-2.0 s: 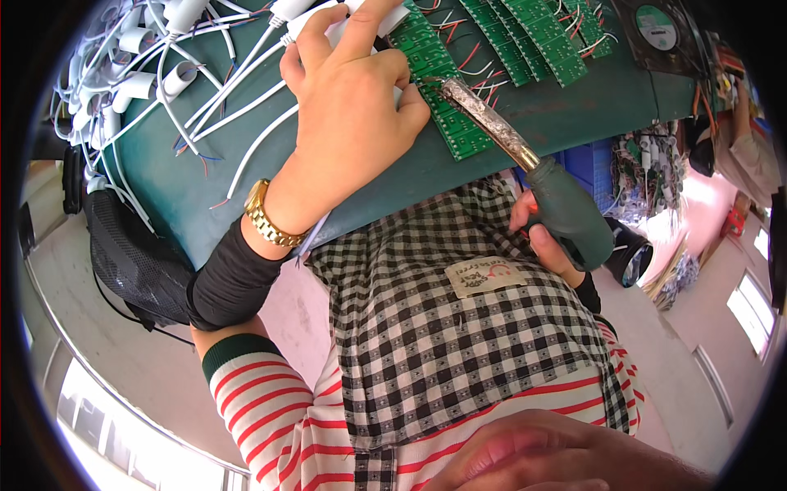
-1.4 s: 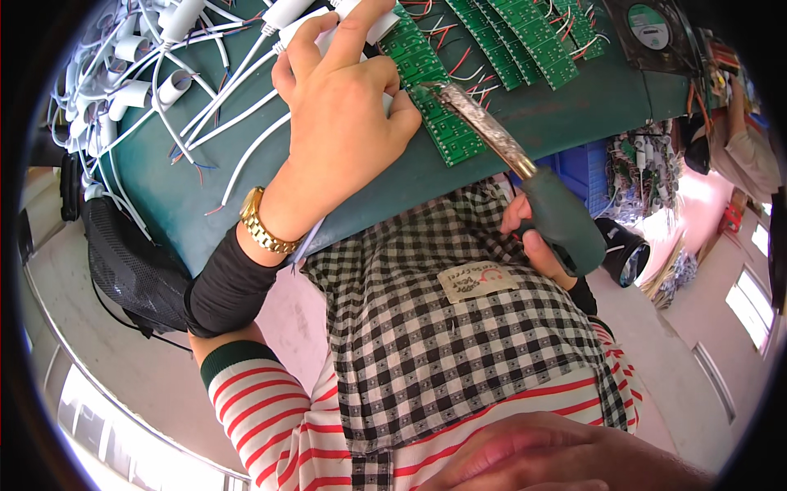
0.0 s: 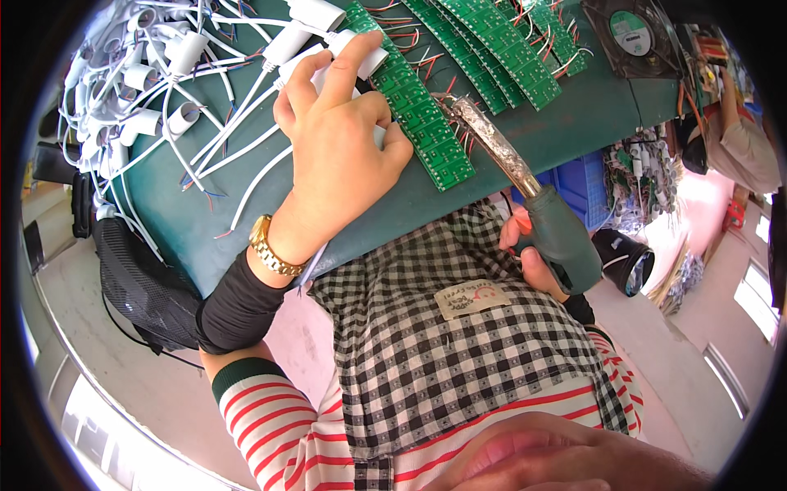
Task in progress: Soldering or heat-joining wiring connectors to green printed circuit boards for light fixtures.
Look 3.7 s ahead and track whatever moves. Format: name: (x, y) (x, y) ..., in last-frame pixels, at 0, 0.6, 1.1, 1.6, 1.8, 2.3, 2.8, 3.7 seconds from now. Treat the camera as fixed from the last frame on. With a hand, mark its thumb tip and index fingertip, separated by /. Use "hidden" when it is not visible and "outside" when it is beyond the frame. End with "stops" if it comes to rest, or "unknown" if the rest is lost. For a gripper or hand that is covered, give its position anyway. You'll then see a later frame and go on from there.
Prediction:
green soldering gun: (548, 218) (543, 213) (544, 205) (548, 201) (549, 195) (542, 199) stops
white lamp socket with cable: (378, 135) (376, 136) (378, 135) (375, 151) (366, 153) stops
white lamp socket with cable: hidden hidden hidden hidden hidden hidden (181, 39) (377, 163)
white lamp socket with cable: (182, 119) (182, 119) (182, 119) (182, 119) (182, 119) (164, 130) (176, 128) (176, 128)
right hand: (518, 253)/(513, 235) (511, 259)/(502, 206) (517, 248)/(505, 198) (523, 246)/(511, 198) (524, 243)/(512, 196) (522, 246)/(510, 199) stops

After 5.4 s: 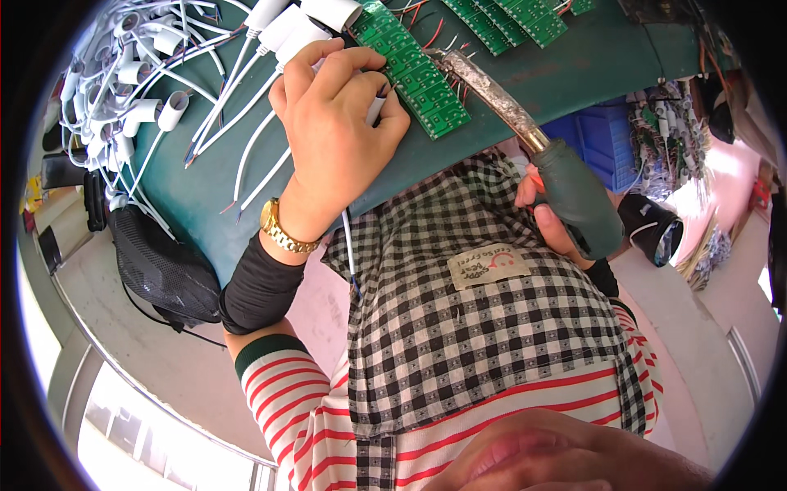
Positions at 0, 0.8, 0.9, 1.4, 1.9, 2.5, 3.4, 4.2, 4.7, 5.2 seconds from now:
green soldering gun: (563, 174) (569, 177) (570, 176) (574, 174) (574, 173) (550, 178) (578, 121) (553, 72) (568, 87) (559, 83)
white lamp socket with cable: hidden (379, 110) (377, 111) (365, 117) (364, 117) (370, 112) hidden (368, 114) (378, 52) (378, 52)
right hand: (542, 212)/(532, 165) (538, 212)/(530, 164) (538, 213)/(531, 164) (536, 213)/(531, 164) (536, 214)/(529, 164) (538, 219)/(524, 195) (555, 174)/(526, 118) (531, 116)/(486, 67) (533, 129)/(503, 75) (515, 132)/(498, 74)

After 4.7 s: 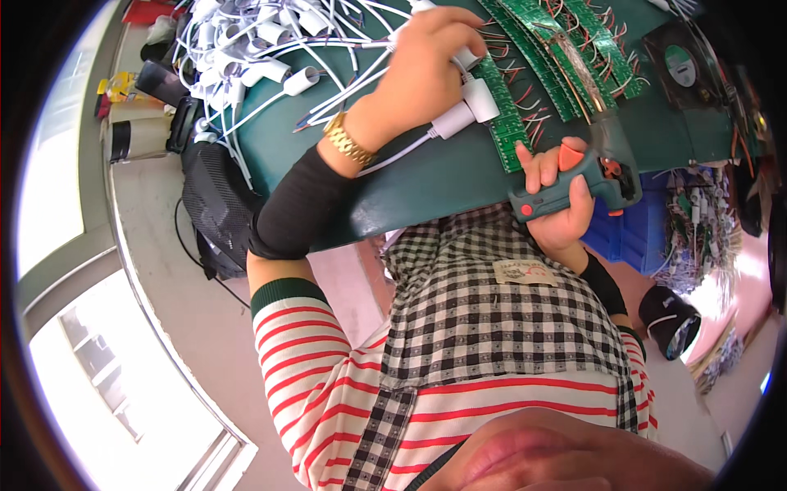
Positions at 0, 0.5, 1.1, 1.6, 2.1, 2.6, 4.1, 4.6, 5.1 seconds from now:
green soldering gun: (609, 150) (603, 146) (609, 177) (609, 214) (602, 242) (595, 248) (599, 238) (606, 243) (597, 243)
white lamp socket with cable: (301, 81) (308, 72) (475, 136) hidden hidden hidden hidden hidden hidden
left hand: (444, 70)/(464, 52) (322, 76)/(321, 62) (485, 156)/(491, 149) (484, 156)/(484, 152) (481, 151)/(483, 144) (481, 148)/(488, 143) stops
right hand: (579, 178)/(564, 135) (566, 178)/(561, 132) (566, 209)/(562, 158) (572, 242)/(572, 202) (569, 264)/(569, 232) (572, 271)/(571, 255) (572, 265)/(569, 249) (575, 265)/(574, 245) (566, 265)/(570, 243)

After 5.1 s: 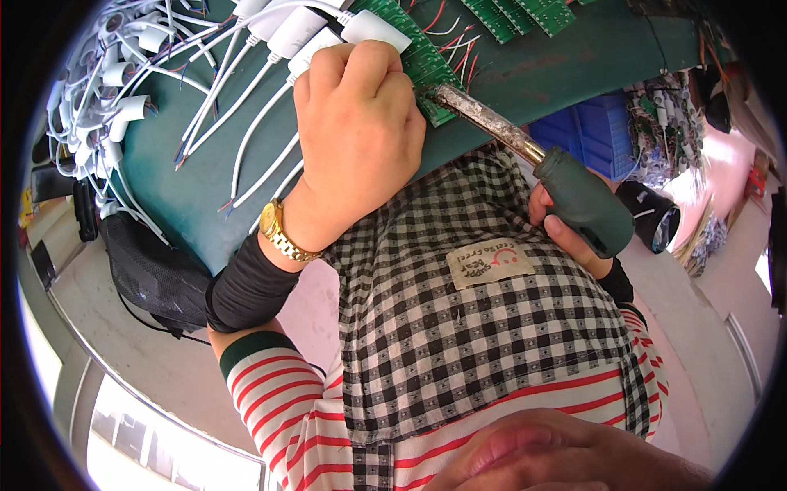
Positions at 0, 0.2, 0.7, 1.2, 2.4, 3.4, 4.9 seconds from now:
green soldering gun: (571, 187) (573, 188) (597, 178) (596, 170) (608, 162) (596, 150) (591, 163)
white lamp socket with cable: (133, 108) (133, 108) (133, 108) (133, 108) (133, 108) (138, 112) (393, 98)
left hand: (402, 101)/(402, 93) (400, 102)/(400, 95) (401, 97)/(399, 92) (397, 94)/(400, 90) (71, 111)/(74, 101) (162, 127)/(158, 109) (401, 96)/(399, 87)
right hand: (537, 220)/(538, 191) (544, 224)/(541, 186) (558, 219)/(553, 169) (560, 213)/(554, 163) (576, 202)/(569, 156) (565, 193)/(558, 147) (552, 204)/(550, 158)

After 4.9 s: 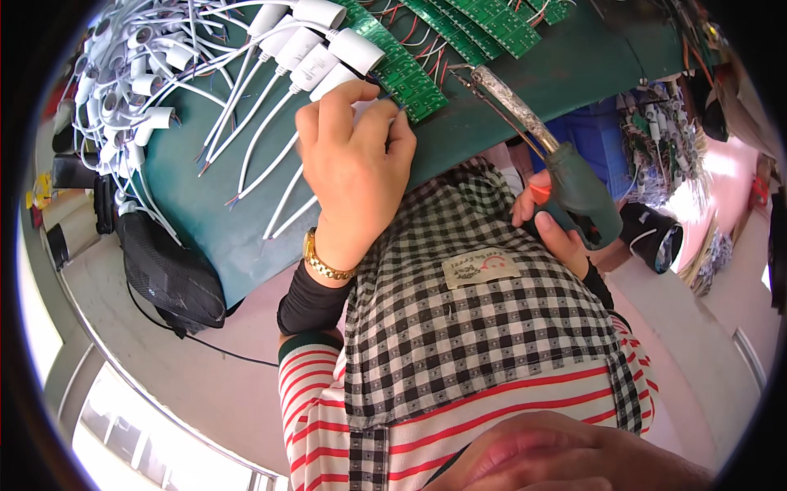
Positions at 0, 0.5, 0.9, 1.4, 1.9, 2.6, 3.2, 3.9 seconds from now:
green soldering gun: (573, 178) (565, 177) (546, 191) (556, 204) (569, 192) (570, 188) (556, 193) (572, 183)
right hand: (538, 219)/(535, 176) (531, 218)/(522, 176) (523, 228)/(515, 201) (529, 229)/(525, 205) (539, 233)/(526, 197) (543, 230)/(528, 187) (532, 234)/(528, 203) (547, 225)/(533, 178)

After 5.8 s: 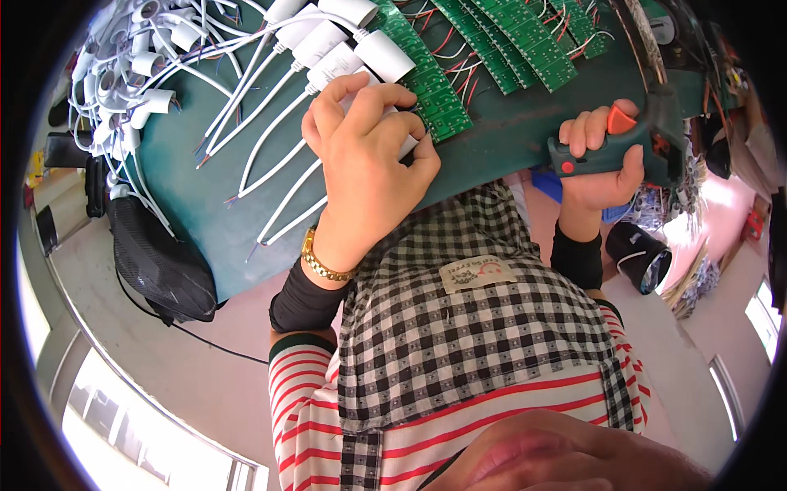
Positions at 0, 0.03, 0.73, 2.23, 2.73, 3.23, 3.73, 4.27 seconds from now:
green soldering gun: (659, 123) (660, 123) (657, 124) (627, 182) (625, 183) (643, 192) (653, 179) (654, 163)
green circuit board strip with sockets: (424, 71) (424, 71) (415, 68) (313, 214) hidden hidden hidden hidden
white lamp socket with cable: (384, 56) (384, 56) (379, 55) (356, 253) hidden hidden hidden hidden
green circuit board strip: (534, 37) (534, 37) (534, 37) (534, 37) (534, 37) (534, 37) (427, 114) (474, 78)
left hand: (414, 136)/(414, 136) (414, 136)/(414, 135) (410, 134)/(410, 130) (205, 227)/(188, 180) unknown
right hand: (645, 154)/(621, 100) (646, 154)/(621, 99) (643, 151)/(617, 95) (592, 195)/(593, 140) (602, 211)/(606, 156) (613, 214)/(610, 154) (624, 190)/(626, 140) (628, 172)/(625, 128)

